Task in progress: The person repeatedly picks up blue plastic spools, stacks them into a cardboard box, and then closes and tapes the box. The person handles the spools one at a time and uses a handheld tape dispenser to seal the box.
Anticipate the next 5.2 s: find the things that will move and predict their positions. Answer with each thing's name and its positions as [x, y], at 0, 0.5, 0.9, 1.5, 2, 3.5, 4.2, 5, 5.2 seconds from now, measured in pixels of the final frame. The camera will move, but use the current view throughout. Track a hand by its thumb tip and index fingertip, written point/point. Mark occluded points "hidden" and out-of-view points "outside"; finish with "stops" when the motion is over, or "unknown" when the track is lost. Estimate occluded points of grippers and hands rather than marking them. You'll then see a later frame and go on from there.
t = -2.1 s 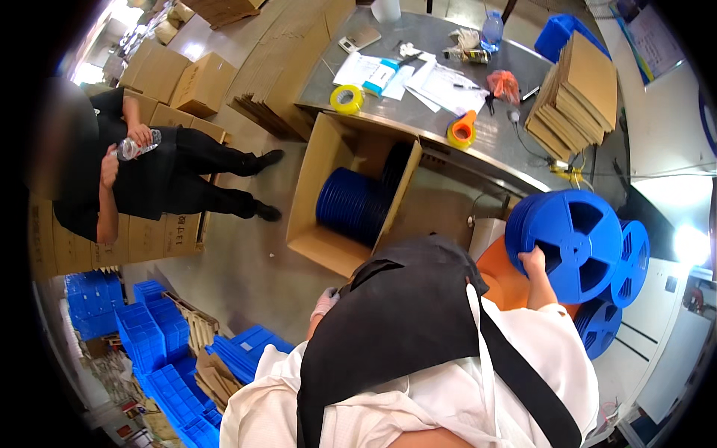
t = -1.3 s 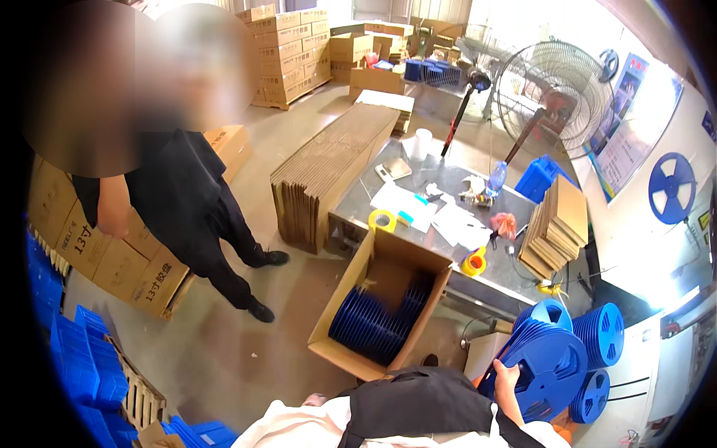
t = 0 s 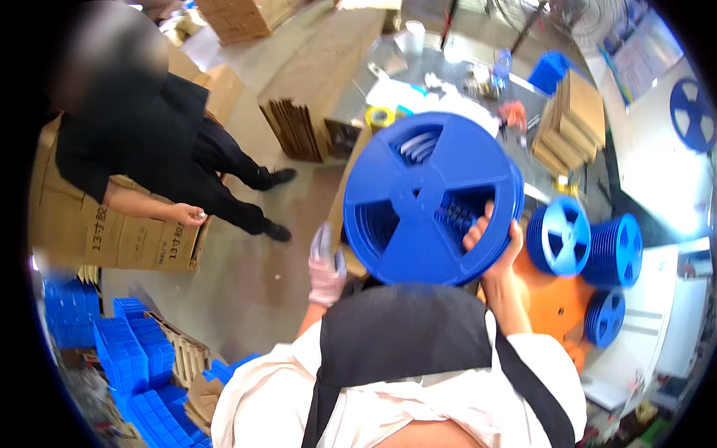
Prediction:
stack of blue plastic spools: [431, 199] [435, 220] [438, 225] [435, 218] [440, 224] [451, 238] [464, 253] [461, 237] [459, 227]
bunch of blue plastic spools: hidden hidden hidden hidden [343, 166] [413, 207] [363, 193] [347, 191] [350, 172]
left hand: [340, 253]/[327, 227] [365, 245]/[375, 239] [376, 238]/[385, 236] [370, 249]/[382, 243] [295, 193]/[303, 192] [385, 262]/[400, 241] [304, 204]/[314, 201] [351, 190]/[350, 192] [363, 216]/[358, 189]
right hand: [516, 221]/[489, 212] [514, 266]/[492, 257] [519, 263]/[499, 253] [499, 239]/[479, 227] [495, 243]/[480, 233] [509, 237]/[491, 224] [506, 259]/[499, 252] [507, 274]/[497, 264] [512, 278]/[501, 269]

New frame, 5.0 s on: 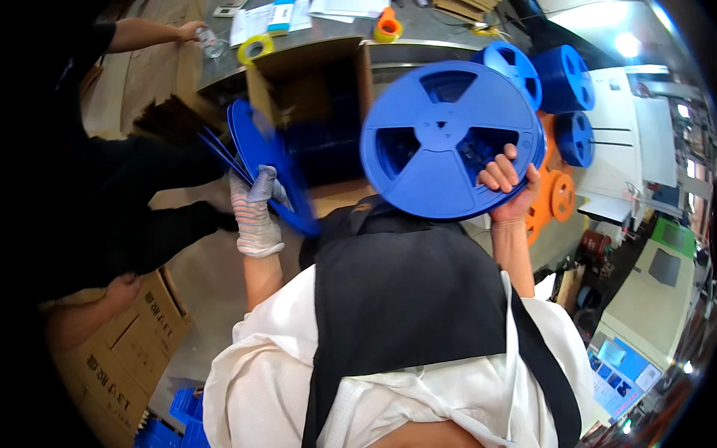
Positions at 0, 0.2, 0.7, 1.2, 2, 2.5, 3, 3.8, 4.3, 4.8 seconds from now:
stack of blue plastic spools: [451, 139] [450, 130] [443, 133] [432, 135] [448, 159] [455, 167] [461, 178] [467, 176] [463, 171] [464, 171]
bunch of blue plastic spools: [263, 166] [251, 138] [334, 127] [339, 120] [280, 147] [298, 120] [305, 105] stops
left hand: [269, 161]/[267, 163] [307, 182]/[275, 152] [354, 199]/[356, 161] [342, 184]/[328, 148] [213, 210]/[220, 197] [301, 121]/[291, 107] [304, 94]/[298, 90] [304, 101]/[298, 90] [309, 101]/[303, 94] [313, 101]/[307, 95]
right hand: [534, 166]/[516, 157] [550, 173]/[531, 165] [535, 122]/[512, 121] [486, 91]/[455, 85] [502, 153]/[491, 149] [508, 169]/[496, 164] [510, 188]/[499, 182] [511, 188]/[500, 183] [508, 184]/[497, 178] [508, 183]/[498, 178]

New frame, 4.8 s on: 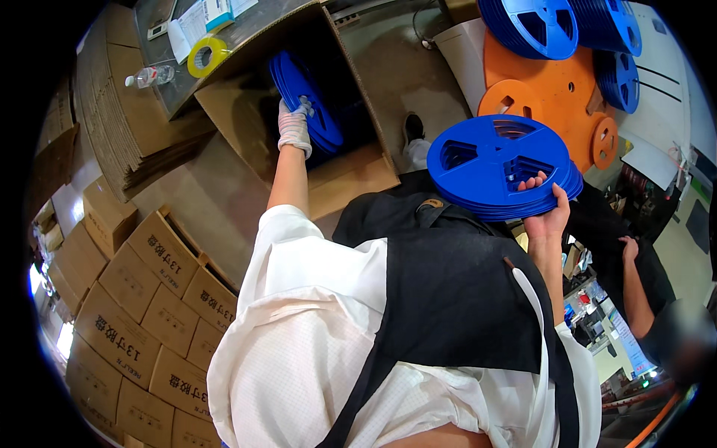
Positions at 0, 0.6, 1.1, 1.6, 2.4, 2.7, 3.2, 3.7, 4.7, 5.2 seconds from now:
stack of blue plastic spools: [502, 165] [502, 166] [499, 166] [500, 180] [491, 257] [515, 252] [576, 289] [600, 311] [580, 297] [576, 298]
left hand: [307, 98]/[298, 92] [291, 104]/[282, 98] [309, 145]/[287, 149] [314, 180]/[317, 168] [357, 127]/[358, 115] [373, 139]/[375, 126] [371, 156]/[371, 142] [436, 194]/[433, 167] [512, 227]/[524, 201] [545, 285]/[553, 231]
right hand: [553, 183]/[541, 173] [552, 185]/[540, 173] [549, 182]/[538, 171] [531, 188]/[520, 183] [507, 271]/[504, 263] [539, 259]/[534, 258] [584, 305]/[574, 302] [588, 349]/[582, 343] [582, 349]/[573, 343] [579, 353]/[566, 340]

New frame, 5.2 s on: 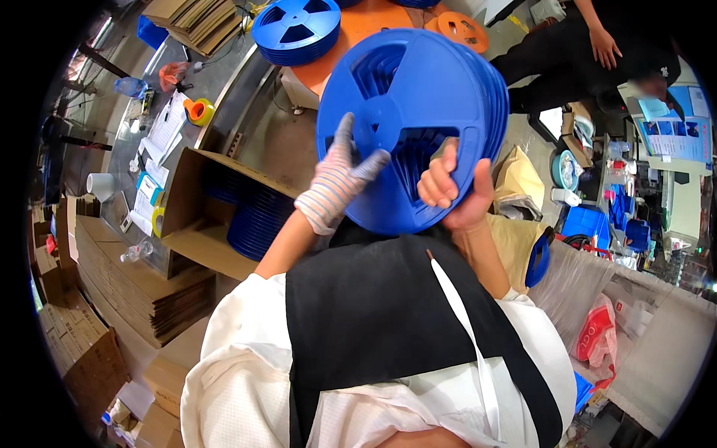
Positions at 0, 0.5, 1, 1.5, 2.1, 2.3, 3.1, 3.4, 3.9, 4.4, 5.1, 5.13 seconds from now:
stack of blue plastic spools: [409, 129] [422, 147] [411, 146] [381, 127] [288, 153] [328, 148] [381, 126] [392, 105] [390, 96] [302, 111] [399, 150] [402, 155]
bunch of blue plastic spools: hidden [263, 132] [253, 135] [192, 190] [277, 156] [251, 166] [218, 162] [207, 171] [205, 169] [279, 121] [241, 173] [238, 176]
left hand: [381, 158]/[348, 123] [248, 154]/[297, 115] [218, 179]/[250, 146] [190, 180]/[202, 167] [309, 182]/[327, 168] [271, 178]/[293, 159] [202, 184]/[229, 159] [243, 218]/[254, 213] [222, 195]/[227, 187] [302, 153]/[308, 134] [221, 191]/[256, 159] [218, 192]/[252, 160]
right hand: [495, 161]/[453, 167] [456, 144]/[442, 156] [499, 155]/[468, 163] [504, 169]/[475, 171] [276, 205]/[280, 193] [324, 171]/[328, 151] [444, 143]/[440, 129] [473, 155]/[470, 129] [486, 156]/[479, 130] [290, 175]/[300, 141] [437, 122]/[428, 119] [437, 123]/[428, 121]

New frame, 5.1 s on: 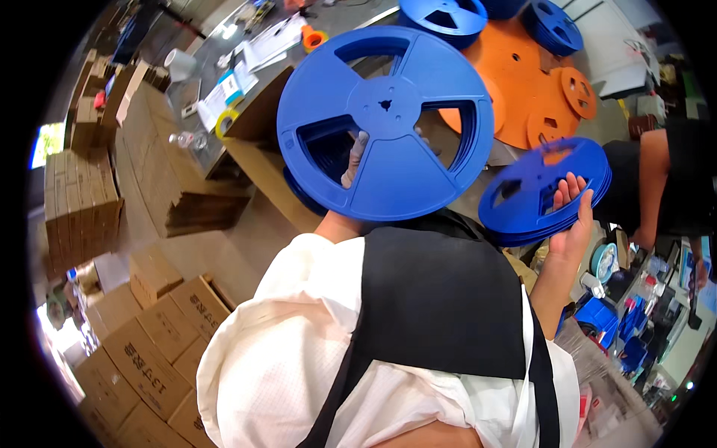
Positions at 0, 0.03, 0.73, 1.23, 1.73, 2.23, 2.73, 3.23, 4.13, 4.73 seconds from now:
stack of blue plastic spools: [543, 192] [541, 197] [488, 188] [468, 187] [459, 176] [451, 134] [470, 112] [510, 131] [539, 139] [530, 127]
bunch of blue plastic spools: [384, 123] [378, 125] [292, 165] [288, 157] [310, 154] hidden hidden hidden hidden hidden
blue plastic spool: hidden hidden hidden hidden hidden hidden hidden [472, 126] [346, 99] [329, 101]
left hand: [360, 131]/[409, 119] [354, 130]/[405, 118] [271, 160]/[299, 149] [270, 164]/[287, 164] [303, 172]/[308, 179] [316, 202]/[322, 206] [311, 136]/[309, 128] [465, 139]/[449, 109] [308, 109]/[354, 86] [346, 104]/[356, 92]
right hand: [591, 191]/[579, 179] [588, 190]/[576, 180] [539, 177]/[522, 170] [512, 176]/[502, 178] [496, 168]/[491, 174] [535, 147]/[507, 143] [565, 171]/[543, 157] [540, 167]/[512, 146] [604, 221]/[594, 194] [599, 186]/[583, 161]

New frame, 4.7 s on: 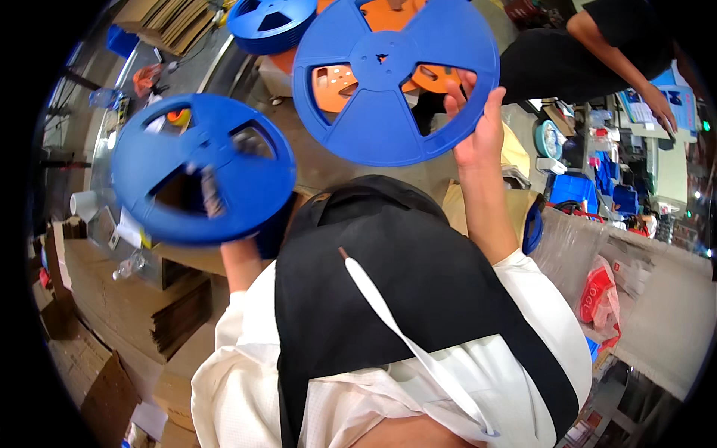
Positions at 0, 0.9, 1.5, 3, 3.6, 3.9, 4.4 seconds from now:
stack of blue plastic spools: [394, 73] [244, 152] [225, 199] hidden hidden hidden hidden
blue plastic spool: [203, 168] [247, 162] [226, 217] hidden hidden hidden hidden
stack of blue plastic spools: [270, 22] [270, 22] [270, 22] [270, 22] [281, 16] [283, 18] [254, 37]
left hand: [215, 163]/[222, 143] [224, 180]/[261, 136] [215, 208]/[234, 180] [278, 261]/[284, 260] [324, 275]/[327, 274] [315, 256]/[306, 256] [281, 260]/[278, 260]
right hand: [497, 87]/[467, 73] [423, 117]/[413, 109] [375, 139]/[364, 137] [295, 151]/[295, 156] [286, 56]/[287, 46] [284, 60]/[281, 52] [277, 3]/[274, 10]

